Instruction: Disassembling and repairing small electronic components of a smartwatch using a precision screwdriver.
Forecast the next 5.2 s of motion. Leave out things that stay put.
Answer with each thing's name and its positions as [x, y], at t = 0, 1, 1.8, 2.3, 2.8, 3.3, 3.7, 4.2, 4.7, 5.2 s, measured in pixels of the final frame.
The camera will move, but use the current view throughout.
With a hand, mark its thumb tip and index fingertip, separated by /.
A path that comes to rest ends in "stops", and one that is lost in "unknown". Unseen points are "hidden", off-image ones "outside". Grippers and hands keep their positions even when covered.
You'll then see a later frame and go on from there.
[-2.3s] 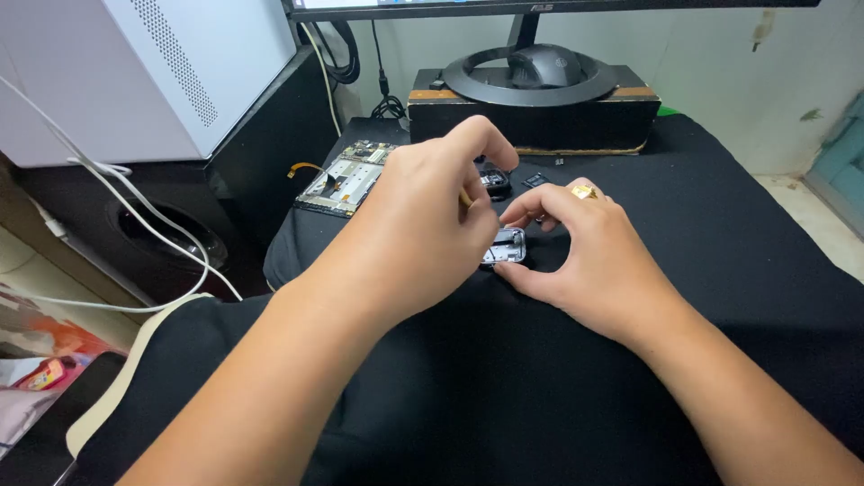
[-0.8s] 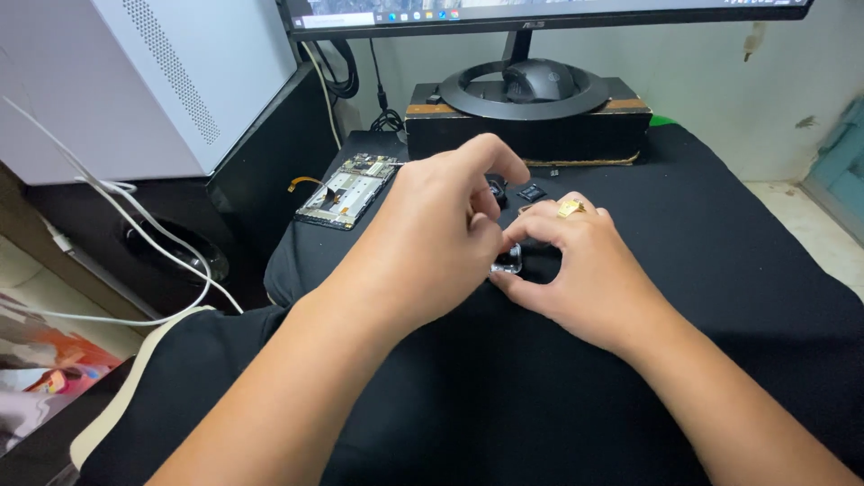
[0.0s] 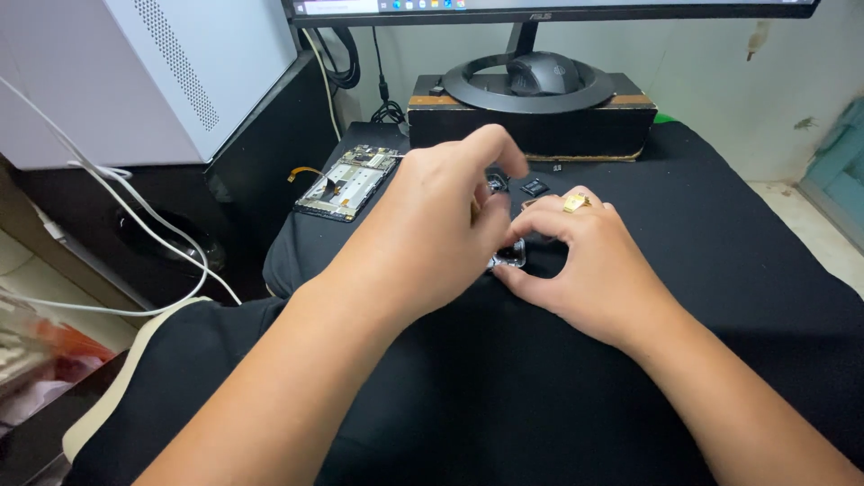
gold precision screwdriver: [477, 205] [381, 213] [389, 226] [387, 226] [388, 225] [390, 227] [391, 227] [394, 211] stops
open dark grey smartwatch casing: [508, 252] [489, 253] stops
black computer mouse: [543, 73] [543, 73] [544, 54] [664, 184] [652, 195] [651, 198] [657, 194] [658, 196] [652, 195] [658, 203]
left hand: [489, 202]/[514, 184] [347, 201]/[361, 171] [354, 205]/[381, 179] [354, 207]/[383, 181] [355, 207]/[380, 182] [356, 207]/[384, 183] [356, 208]/[385, 182] [373, 208]/[378, 175] [381, 203]/[386, 177] [374, 186]/[372, 170]
right hand: [497, 273]/[494, 254] [483, 258]/[502, 233] [539, 59]/[594, 41] [653, 188]/[697, 156] [640, 201]/[639, 162] [644, 200]/[636, 164] [648, 195]/[638, 166] [651, 199]/[639, 166] [640, 200]/[630, 170] [625, 176]/[615, 188]

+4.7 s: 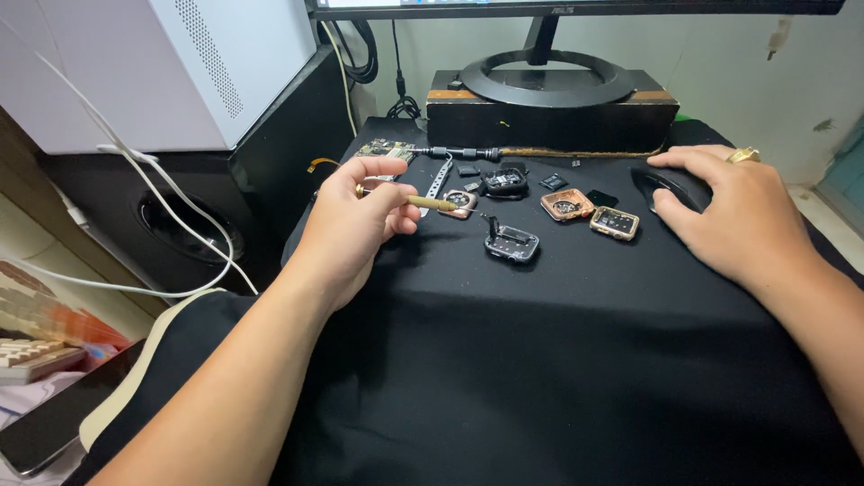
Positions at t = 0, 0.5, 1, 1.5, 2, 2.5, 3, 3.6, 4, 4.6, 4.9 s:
left hand: [403, 192]/[407, 167] [395, 176]/[393, 160] [395, 177]/[395, 162] [397, 182]/[396, 163] [392, 171]/[391, 161] [395, 179]/[395, 165] stops
right hand: [663, 194]/[653, 164] [651, 168]/[641, 181] [522, 233]/[523, 215] [657, 196]/[649, 161] [603, 187]/[588, 174] [648, 190]/[639, 165] [671, 198]/[657, 163] [678, 194]/[667, 158] stops

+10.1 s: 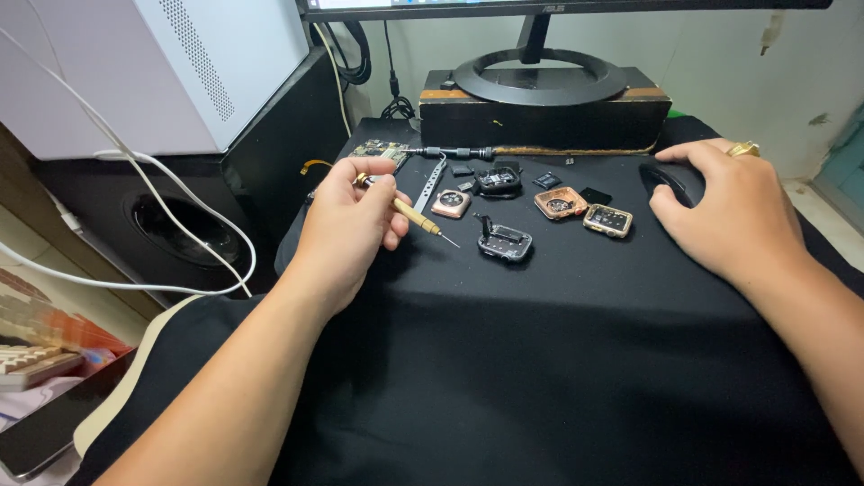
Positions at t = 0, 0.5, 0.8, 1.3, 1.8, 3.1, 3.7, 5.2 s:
black computer mouse: [678, 184] [677, 183] [677, 183] [675, 185] [675, 184] [678, 183] [685, 181] [704, 192]
right hand: [666, 190]/[660, 160] [664, 191]/[658, 161] [664, 192]/[659, 161] [662, 193]/[654, 162] [662, 193]/[657, 162] [666, 192]/[659, 160] [672, 189]/[670, 159] [492, 262]/[494, 218]

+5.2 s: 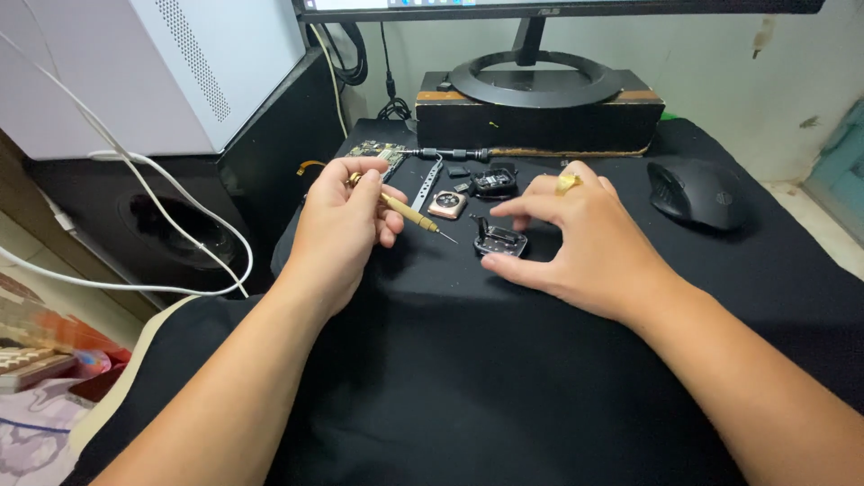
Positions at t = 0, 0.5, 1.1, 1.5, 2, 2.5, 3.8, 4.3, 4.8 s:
gold precision screwdriver: [402, 209] [419, 180] [450, 194] [450, 197] [451, 197] [451, 198] [465, 182] stops
left hand: [369, 179]/[387, 167] [392, 140]/[393, 127] [431, 152]/[427, 143] [436, 155]/[431, 149] [438, 156]/[429, 146] [437, 155]/[427, 147] [464, 173]/[447, 129] [462, 175]/[449, 126] [467, 171]/[448, 122]

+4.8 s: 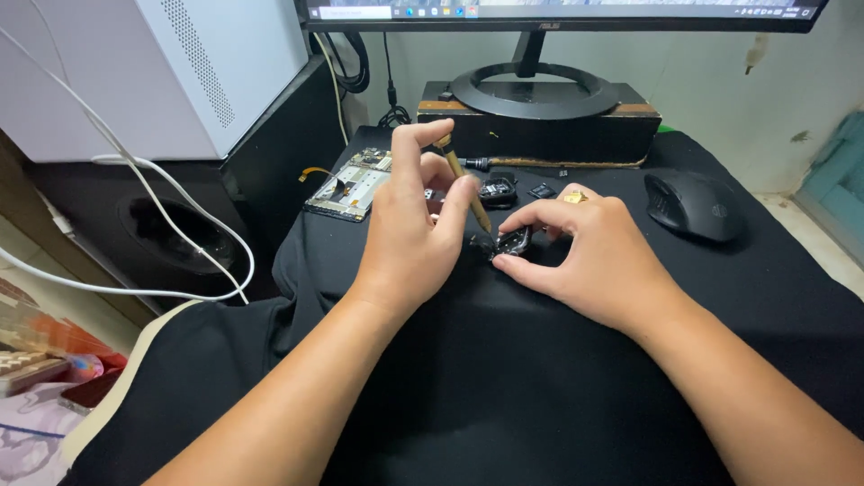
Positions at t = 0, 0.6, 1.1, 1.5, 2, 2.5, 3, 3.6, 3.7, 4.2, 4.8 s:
gold precision screwdriver: [468, 189] [469, 189] [466, 190] [470, 188] [469, 187] [469, 189] [466, 194] [428, 174] [423, 174] [404, 178] [383, 174]
left hand: [470, 181]/[452, 132] [465, 189]/[451, 133] [469, 188]/[448, 134] [469, 192]/[456, 128] [468, 190]/[456, 127] [474, 186]/[454, 128] [479, 190]/[456, 133] [431, 160]/[406, 139] [427, 158]/[414, 146] [410, 156]/[397, 170] [384, 151]/[374, 169]

